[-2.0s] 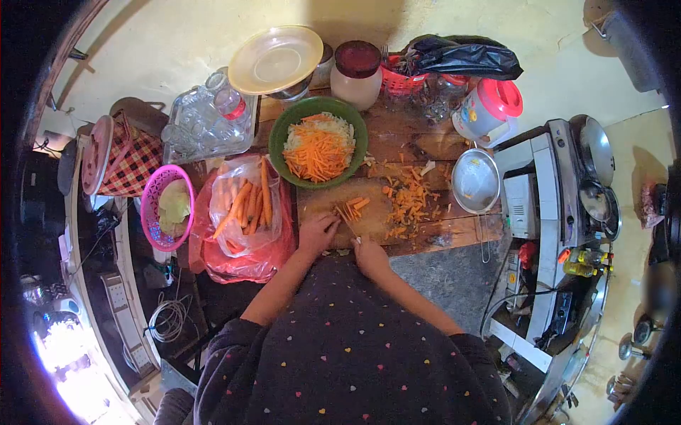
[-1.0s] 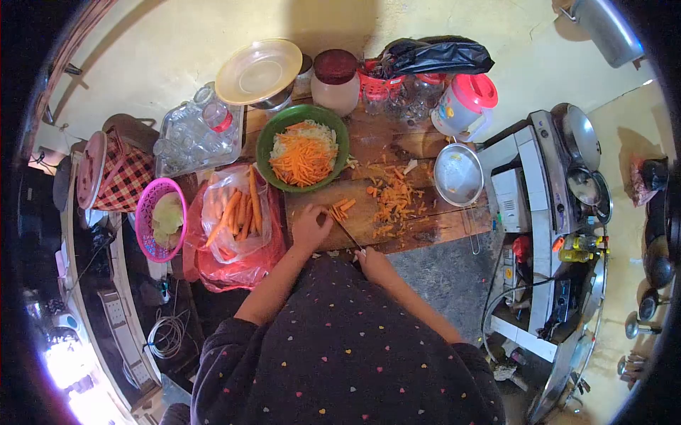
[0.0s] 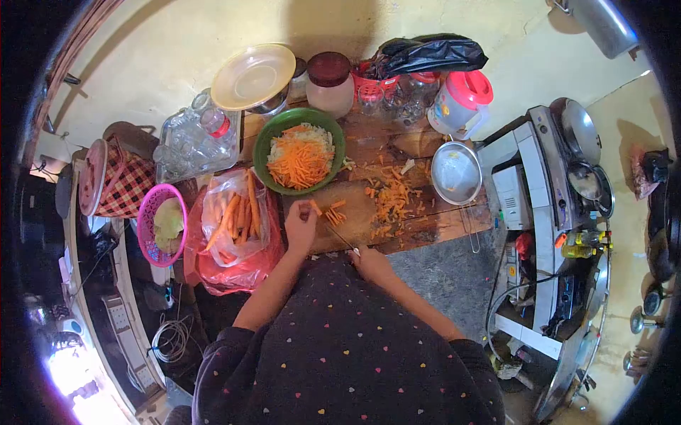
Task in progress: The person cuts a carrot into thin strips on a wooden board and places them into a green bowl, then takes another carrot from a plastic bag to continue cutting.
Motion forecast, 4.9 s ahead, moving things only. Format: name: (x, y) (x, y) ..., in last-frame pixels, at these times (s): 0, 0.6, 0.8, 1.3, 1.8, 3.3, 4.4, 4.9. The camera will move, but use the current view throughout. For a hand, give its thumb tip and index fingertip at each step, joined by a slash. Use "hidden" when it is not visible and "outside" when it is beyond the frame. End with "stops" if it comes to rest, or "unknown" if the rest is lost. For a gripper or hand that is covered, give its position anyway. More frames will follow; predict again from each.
left hand: (313, 210)/(307, 204) (327, 229)/(319, 215) (326, 230)/(319, 214) (327, 231)/(317, 216) (325, 232)/(316, 219) (320, 226)/(315, 218) stops

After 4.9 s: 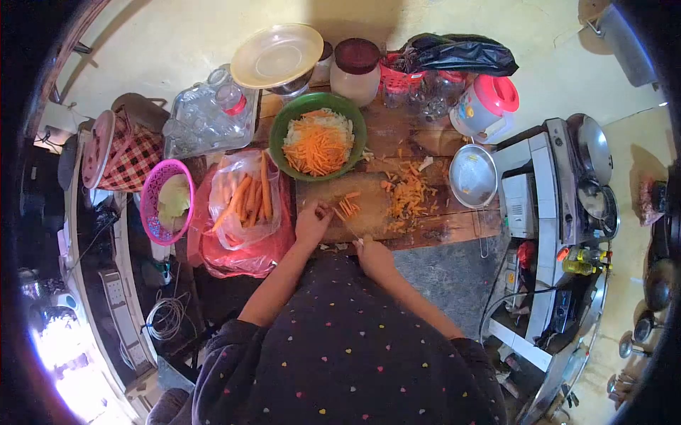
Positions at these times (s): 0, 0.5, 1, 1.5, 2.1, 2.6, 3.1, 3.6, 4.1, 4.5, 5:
small kitchen knife: (348, 227) (346, 224) (353, 225) (366, 231) (351, 227) (353, 224) (349, 224) (348, 223) (347, 225) (345, 224) (354, 228)
left hand: (330, 214)/(324, 207) (330, 214)/(323, 207) (330, 215)/(324, 208) (352, 195)/(347, 192) (328, 207)/(324, 204) (337, 218)/(328, 211) (336, 221)/(329, 208) (332, 216)/(329, 212) (330, 213)/(326, 208) (329, 214)/(322, 207) (332, 212)/(327, 208)
right hand: (356, 242)/(367, 245) (354, 242)/(364, 244) (359, 242)/(370, 241) (373, 250)/(383, 252) (360, 245)/(371, 244) (361, 241)/(372, 243) (359, 241)/(368, 243) (358, 240)/(369, 242) (355, 242)/(366, 244) (354, 240)/(366, 241) (363, 243)/(372, 243)

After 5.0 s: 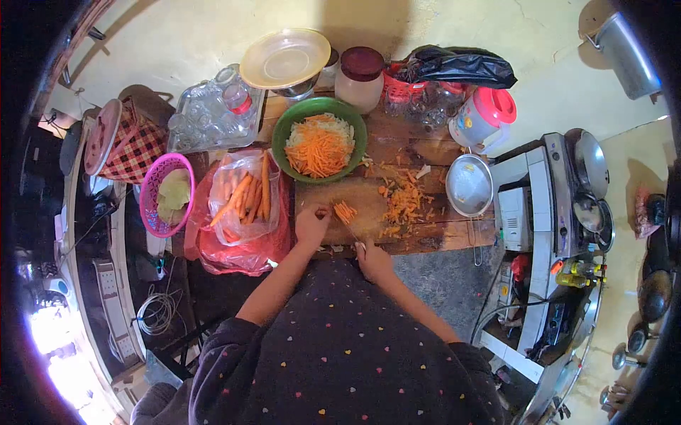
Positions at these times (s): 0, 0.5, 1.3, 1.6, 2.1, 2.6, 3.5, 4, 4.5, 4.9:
small kitchen knife: (350, 231) (360, 227) (373, 224) (379, 221) (383, 217) (392, 214) (390, 214) (380, 214) (381, 219) (376, 221)
bunch of cut carrot strips: (345, 212) (343, 208) (347, 209) (349, 208) (348, 209) (325, 143) (318, 147) stops
left hand: (330, 214)/(325, 210) (349, 212)/(346, 211) (351, 215)/(339, 205) (354, 213)/(343, 203) (353, 213)/(346, 208) (349, 156)/(343, 147) (360, 215)/(352, 211) (354, 203)/(349, 198) (343, 218)/(340, 212) (341, 219)/(339, 216)
right hand: (358, 246)/(367, 247) (367, 245)/(376, 240) (381, 241)/(385, 235) (389, 237)/(391, 236) (394, 234)/(396, 235) (400, 230)/(403, 233) (399, 235)/(400, 231) (386, 234)/(388, 233) (385, 239)/(388, 241) (381, 242)/(384, 247)

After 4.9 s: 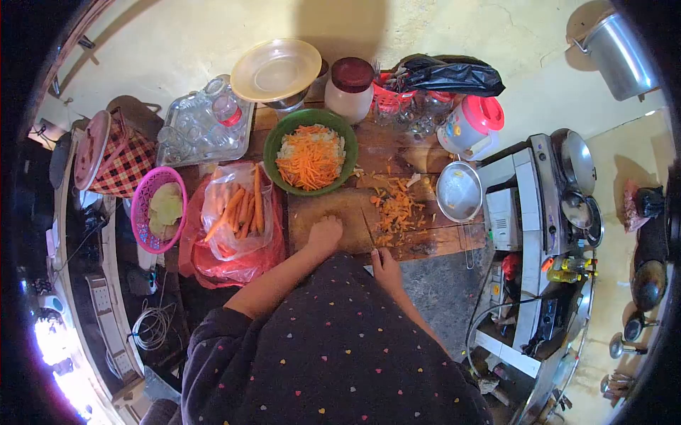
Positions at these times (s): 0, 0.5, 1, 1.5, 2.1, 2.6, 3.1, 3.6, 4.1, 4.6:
small kitchen knife: (369, 231) (365, 238) (353, 240) (341, 236) (343, 233) (352, 235) (367, 236) (363, 240) (374, 235) (361, 239)
whole peeled carrot: hidden hidden (245, 207) (244, 210) (242, 210) (279, 214) (342, 224) stops
left hand: (335, 230)/(333, 227) (323, 180)/(318, 177) (257, 229)/(251, 229) (254, 229)/(253, 229) (256, 225)/(250, 229) (275, 230)/(266, 225) (341, 232)/(345, 220) (340, 232)/(347, 222) (341, 226)/(341, 216) (339, 232)/(345, 221)
right hand: (375, 251)/(378, 256) (368, 257)/(373, 258) (357, 257)/(361, 257) (348, 254)/(353, 256) (350, 250)/(357, 254) (356, 249)/(361, 248) (371, 253)/(375, 255) (369, 258)/(376, 261) (375, 251)/(381, 253) (367, 257)/(374, 258)

